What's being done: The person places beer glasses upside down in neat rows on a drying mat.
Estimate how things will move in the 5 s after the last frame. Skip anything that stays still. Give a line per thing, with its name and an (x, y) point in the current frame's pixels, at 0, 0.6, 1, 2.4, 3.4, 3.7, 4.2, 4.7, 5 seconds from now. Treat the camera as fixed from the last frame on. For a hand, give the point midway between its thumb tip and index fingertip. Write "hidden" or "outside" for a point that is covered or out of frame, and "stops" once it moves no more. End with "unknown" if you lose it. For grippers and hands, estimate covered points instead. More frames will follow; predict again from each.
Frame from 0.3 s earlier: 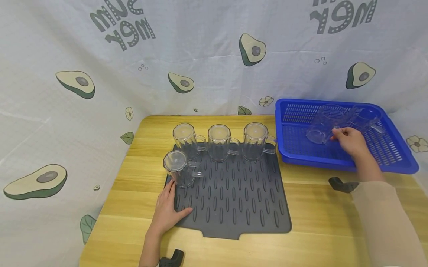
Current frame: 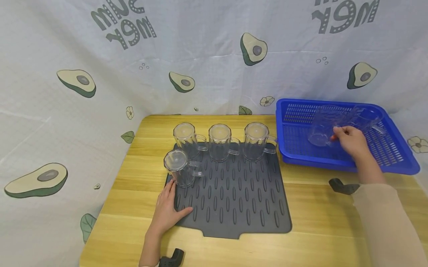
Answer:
clear beer glass with handle: (325, 127) (327, 131) (329, 126) (314, 129) (282, 140) (273, 143) (262, 149) (252, 152) (247, 154)
right hand: (346, 131) (348, 129) (350, 126) (342, 137) (312, 151) (303, 153) (292, 157) (281, 160) (277, 162)

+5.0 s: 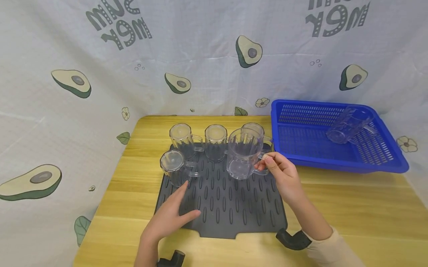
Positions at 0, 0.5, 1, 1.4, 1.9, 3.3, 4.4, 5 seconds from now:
clear beer glass with handle: (243, 154) (238, 156) (235, 158) (231, 160) (226, 169) (222, 185) (222, 191) (222, 194)
left hand: (201, 196) (222, 179) (228, 170) (229, 171) (224, 166) (222, 168) (225, 173) (225, 171)
right hand: (272, 161) (268, 164) (264, 166) (258, 171) (255, 183) (250, 203) (249, 206) (258, 182)

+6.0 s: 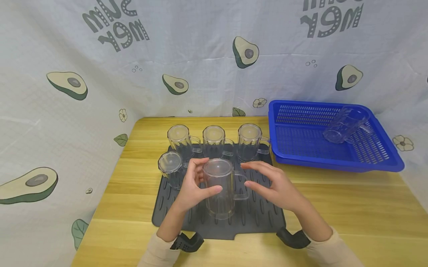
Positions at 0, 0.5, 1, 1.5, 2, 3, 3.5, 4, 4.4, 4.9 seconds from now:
clear beer glass with handle: (219, 188) (220, 187) (220, 183) (219, 178) (216, 174) stops
left hand: (221, 173) (223, 176) (223, 177) (222, 177) (219, 174) (213, 166) (204, 183) (185, 200) (185, 205) unknown
right hand: (252, 176) (247, 179) (246, 180) (242, 176) (238, 172) (239, 166) (257, 163) (298, 150) (354, 125) (382, 125)

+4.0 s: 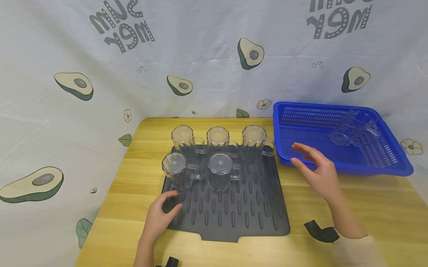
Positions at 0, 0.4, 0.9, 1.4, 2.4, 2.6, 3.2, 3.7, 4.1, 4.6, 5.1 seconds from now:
clear beer glass with handle: (350, 128) (350, 128) (350, 128) (350, 128) (353, 132) (353, 134) (356, 136) (357, 137) (356, 134) (355, 130) (349, 123)
right hand: (303, 152) (361, 128) (390, 128) (389, 130) (376, 141) (377, 143) (375, 141) (377, 137) (379, 133) (379, 129) (377, 123)

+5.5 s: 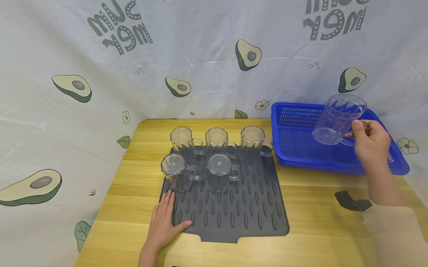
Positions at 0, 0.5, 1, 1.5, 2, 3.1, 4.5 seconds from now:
clear beer glass with handle: (338, 120) (328, 121) (316, 125) (302, 133) (287, 140) (267, 155) (253, 178)
right hand: (365, 121) (355, 123) (343, 130) (330, 138) (315, 146) (296, 163) (282, 193)

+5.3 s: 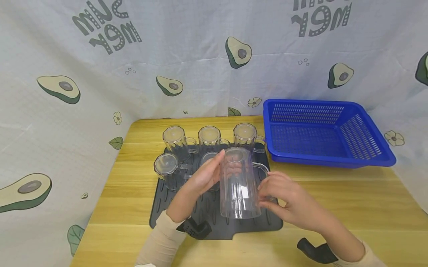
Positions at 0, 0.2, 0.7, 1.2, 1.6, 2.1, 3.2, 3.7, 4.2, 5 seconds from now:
clear beer glass with handle: (239, 184) (238, 185) (237, 188) (238, 194) (240, 198) (241, 196) (249, 191) (253, 181) (254, 173) (252, 170)
left hand: (241, 155) (242, 158) (239, 166) (241, 164) (248, 172) (248, 173) (255, 176) (258, 169) (260, 166) (260, 164)
right hand: (268, 206) (267, 208) (266, 210) (276, 204) (283, 187) (280, 177) (276, 185) (281, 178) (280, 173) (276, 171)

